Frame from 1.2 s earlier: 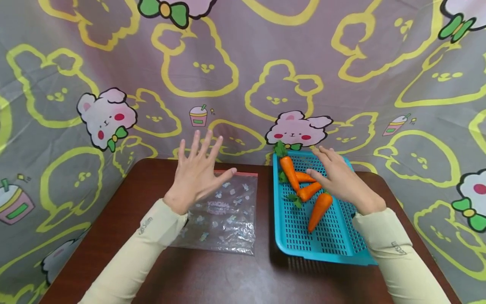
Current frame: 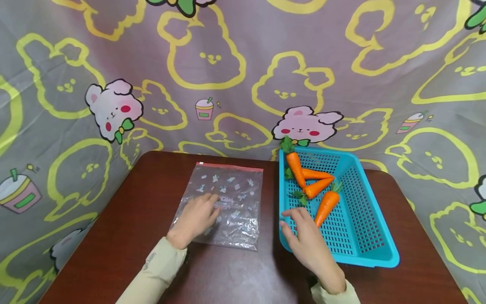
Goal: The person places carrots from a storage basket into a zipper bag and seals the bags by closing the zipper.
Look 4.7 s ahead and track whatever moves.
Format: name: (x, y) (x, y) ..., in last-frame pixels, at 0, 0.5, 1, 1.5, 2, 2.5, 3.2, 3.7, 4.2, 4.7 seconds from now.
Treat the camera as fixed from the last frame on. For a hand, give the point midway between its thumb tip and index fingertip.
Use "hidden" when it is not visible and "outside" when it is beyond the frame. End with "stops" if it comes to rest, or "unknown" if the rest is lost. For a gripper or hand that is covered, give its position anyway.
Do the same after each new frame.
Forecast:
clear zipper bag with red seal: (223, 204) (223, 204) (223, 204) (223, 204) (223, 204) (223, 207) (222, 210) (223, 216) (224, 220) (225, 221)
left hand: (219, 205) (216, 211) (218, 216) (217, 219) (217, 221) unknown

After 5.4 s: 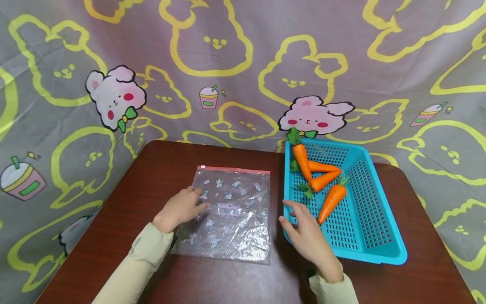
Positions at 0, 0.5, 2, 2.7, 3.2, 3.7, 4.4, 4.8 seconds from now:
left hand: (205, 200) (200, 186) (205, 189) (204, 188) (201, 190) (192, 174) (195, 178) (193, 172)

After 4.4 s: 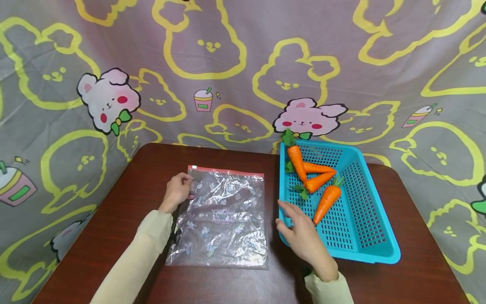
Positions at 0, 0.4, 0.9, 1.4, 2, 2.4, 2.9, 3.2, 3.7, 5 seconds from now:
clear zipper bag with red seal: (222, 216) (216, 214) (214, 215) (209, 220) (202, 231) (205, 229) (210, 229) (213, 231) (216, 236) (212, 242)
left hand: (190, 180) (188, 174) (187, 175) (181, 175) (191, 177) (200, 179) (209, 185) (213, 188) (217, 189) (243, 233)
right hand: (276, 211) (276, 211) (276, 212) (276, 211) (275, 213) (272, 211) (244, 224) (241, 233) (240, 241) (237, 227)

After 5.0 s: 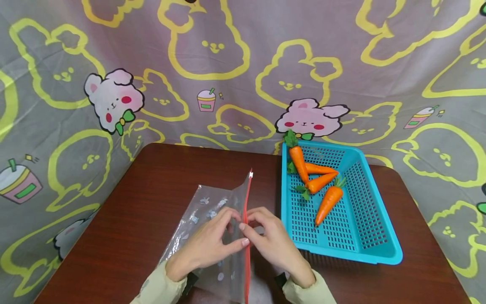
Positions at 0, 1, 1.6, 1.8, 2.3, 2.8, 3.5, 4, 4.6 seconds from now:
clear zipper bag with red seal: (214, 241) (214, 241) (213, 238) (213, 236) (217, 233) (228, 242) (231, 238) (233, 241) (231, 228)
left hand: (246, 232) (248, 233) (241, 225) (236, 217) (238, 227) (244, 248) (230, 241) (230, 238) (220, 222)
right hand: (240, 226) (241, 225) (245, 227) (249, 229) (255, 219) (262, 218) (274, 213) (280, 213) (280, 215)

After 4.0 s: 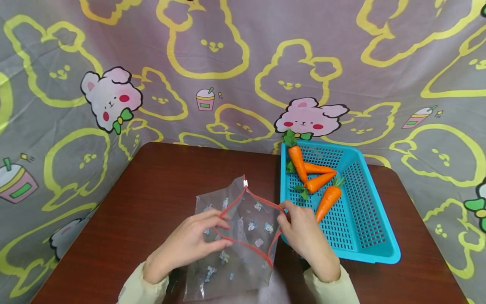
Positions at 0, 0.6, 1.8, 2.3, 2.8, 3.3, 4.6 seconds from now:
clear zipper bag with red seal: (232, 241) (230, 228) (229, 229) (230, 230) (231, 230) (231, 231) (228, 233)
left hand: (229, 238) (219, 223) (225, 225) stops
right hand: (279, 213) (279, 215) (275, 219) (275, 219) (276, 216) (284, 207) (332, 169)

